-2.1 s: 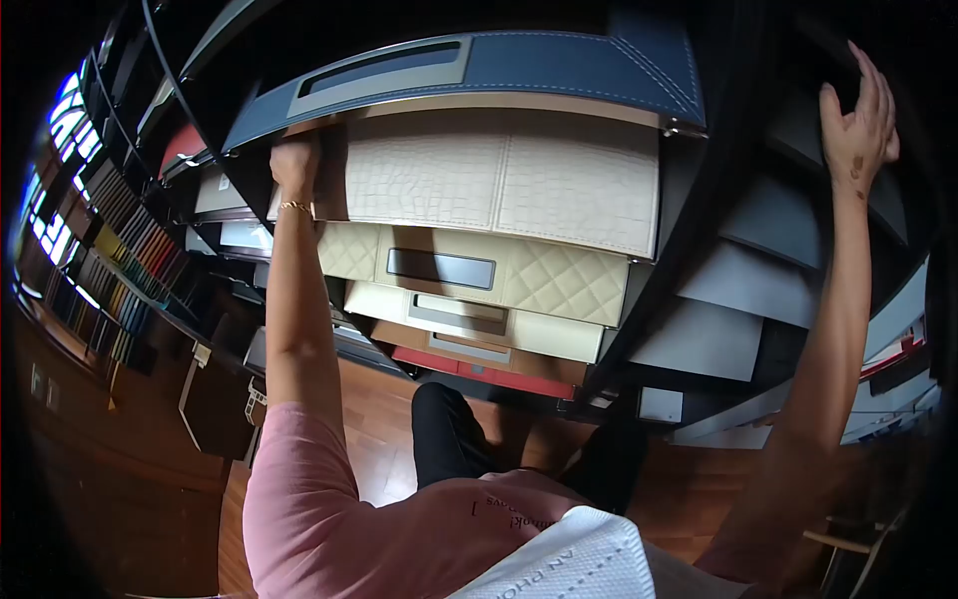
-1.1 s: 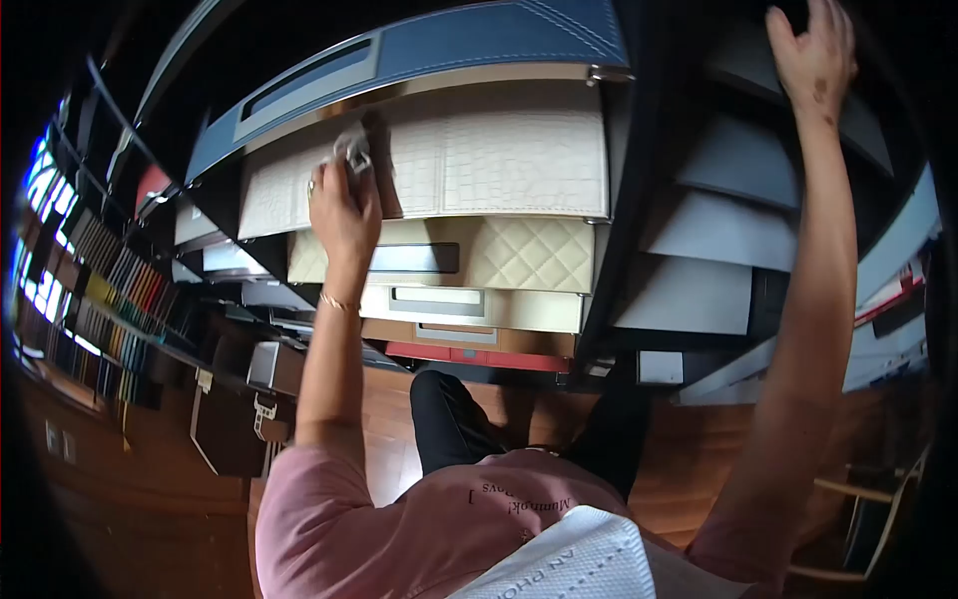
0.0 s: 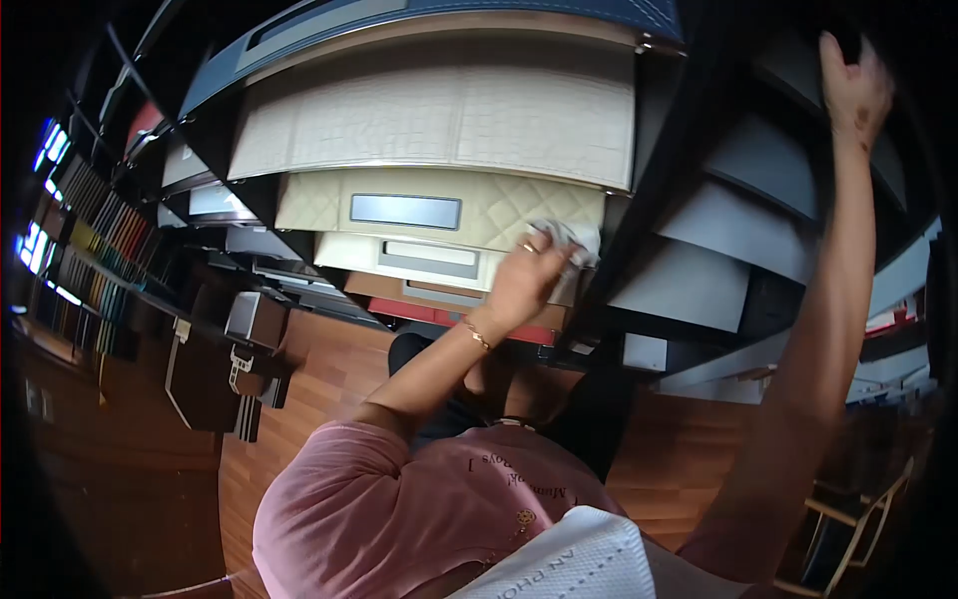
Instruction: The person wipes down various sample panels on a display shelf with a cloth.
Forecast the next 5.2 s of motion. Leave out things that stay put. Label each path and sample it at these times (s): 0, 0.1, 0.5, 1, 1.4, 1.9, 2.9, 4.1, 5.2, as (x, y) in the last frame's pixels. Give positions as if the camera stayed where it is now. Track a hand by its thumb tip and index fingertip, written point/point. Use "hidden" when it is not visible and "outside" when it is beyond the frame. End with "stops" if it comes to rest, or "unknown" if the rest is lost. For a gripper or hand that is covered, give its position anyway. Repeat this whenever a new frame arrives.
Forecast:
small white-grey wiping cloth: (569, 240) (498, 206) (438, 196) (338, 201) (459, 220) (336, 182) hidden (344, 186) hidden
left hand: (557, 270)/(576, 245) (483, 245)/(493, 212) (437, 224)/(436, 202) (343, 225)/(329, 208) (457, 249)/(461, 226) (340, 194)/(337, 188) (439, 110)/(429, 93) (331, 175)/(348, 159) (286, 178)/(286, 163)

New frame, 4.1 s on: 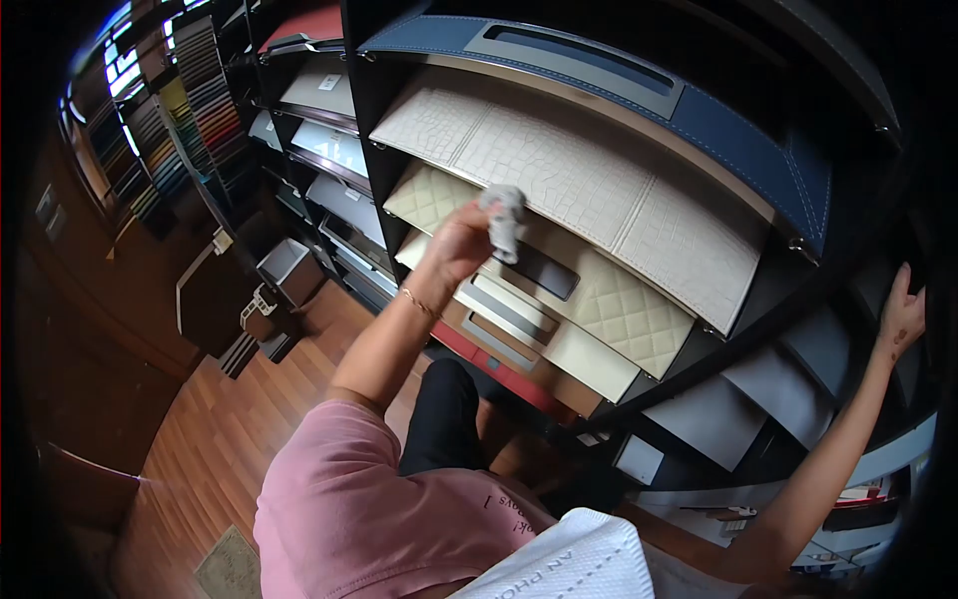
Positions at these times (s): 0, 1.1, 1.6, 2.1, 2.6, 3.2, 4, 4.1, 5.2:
small white-grey wiping cloth: (503, 217) hidden hidden (404, 166) (436, 181) (477, 201) (673, 313) (665, 365) hidden
left hand: (499, 201)/(515, 193) (419, 167)/(424, 153) (452, 124)/(452, 102) (412, 182)/(407, 173) (419, 170)/(413, 167) (497, 214)/(474, 214) (645, 348)/(664, 322) (639, 390)/(662, 375) (657, 331)/(661, 320)

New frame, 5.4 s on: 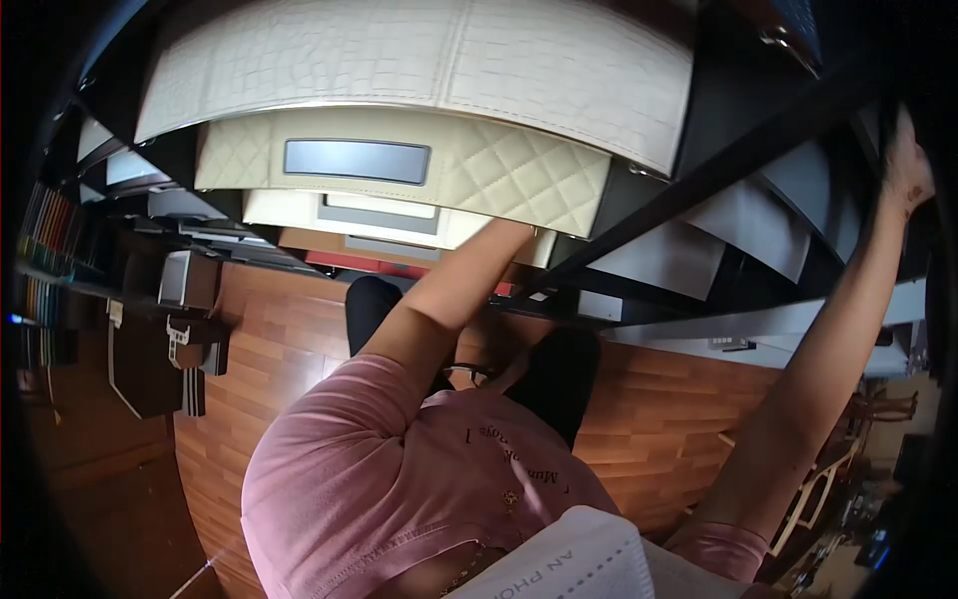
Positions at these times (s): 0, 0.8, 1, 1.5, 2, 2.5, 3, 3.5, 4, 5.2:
small white-grey wiping cloth: hidden (348, 208) (447, 241) (244, 193) (255, 197) (267, 202) (196, 206) (274, 184) (251, 191) (386, 226)
left hand: (570, 184)/(570, 168) (358, 227)/(357, 217) (438, 273)/(445, 251) (264, 193)/(257, 189) (439, 151)/(431, 133) (281, 216)/(275, 212) (205, 209)/(202, 207) (290, 185)/(274, 186) (244, 184)/(259, 173) (382, 218)/(390, 214)

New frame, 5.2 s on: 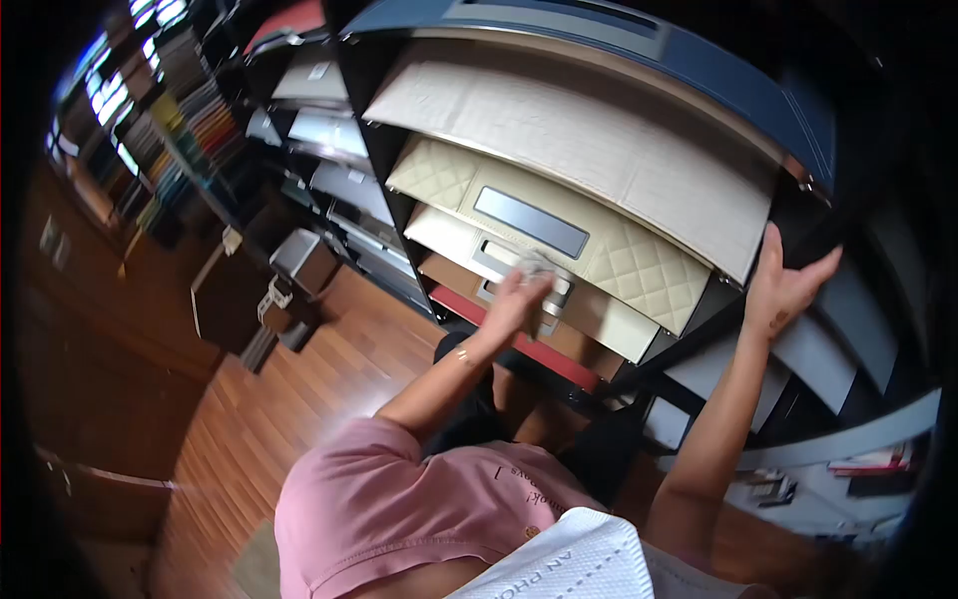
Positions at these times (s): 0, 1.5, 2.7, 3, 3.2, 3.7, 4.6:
small white-grey wiping cloth: (542, 277) (568, 221) (626, 285) (441, 164) (390, 109) (602, 186) hidden
left hand: (543, 269)/(546, 271) (554, 243)/(565, 222) (617, 310)/(637, 294) (450, 174)/(431, 152) (392, 108)/(380, 108) (583, 211)/(599, 177) (513, 45)/(495, 49)

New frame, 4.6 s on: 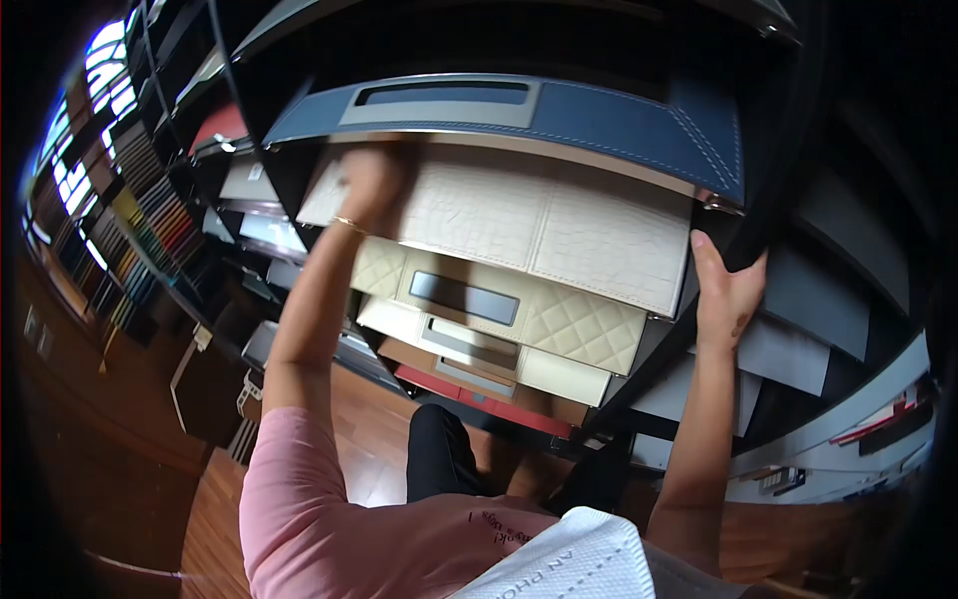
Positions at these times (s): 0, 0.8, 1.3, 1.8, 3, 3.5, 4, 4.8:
small white-grey wiping cloth: hidden hidden (651, 302) (613, 290) (663, 335) (593, 413) (490, 377) (356, 320)
left hand: (411, 132)/(399, 137) (566, 143)/(565, 141) (621, 320)/(644, 310) (602, 299)/(621, 287) (411, 177)/(410, 158) (416, 175)/(408, 163) unknown
right hand: (700, 234)/(735, 211) (711, 249)/(764, 214) (702, 245)/(764, 216) (693, 241)/(753, 223) (664, 347)/(661, 326) (603, 422)/(593, 406) unknown

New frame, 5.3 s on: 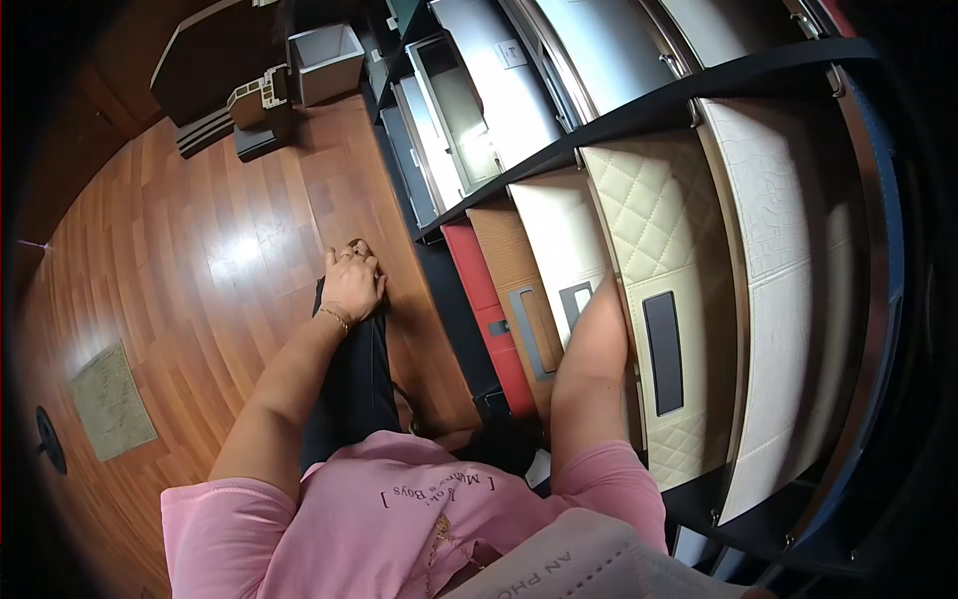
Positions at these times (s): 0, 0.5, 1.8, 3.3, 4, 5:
small white-grey wiping cloth: hidden hidden (590, 391) (593, 275) hidden (679, 367)
left hand: (382, 277)/(370, 269) (409, 284)/(394, 275) (379, 280)/(365, 272) (657, 141)/(609, 62) (632, 132)/(614, 102) (632, 133)/(624, 112)
right hand: (603, 213)/(612, 203) (639, 308)/(648, 299) (569, 404)/(580, 382) (576, 287)/(597, 256) (622, 333)/(635, 322) (663, 300)/(698, 278)

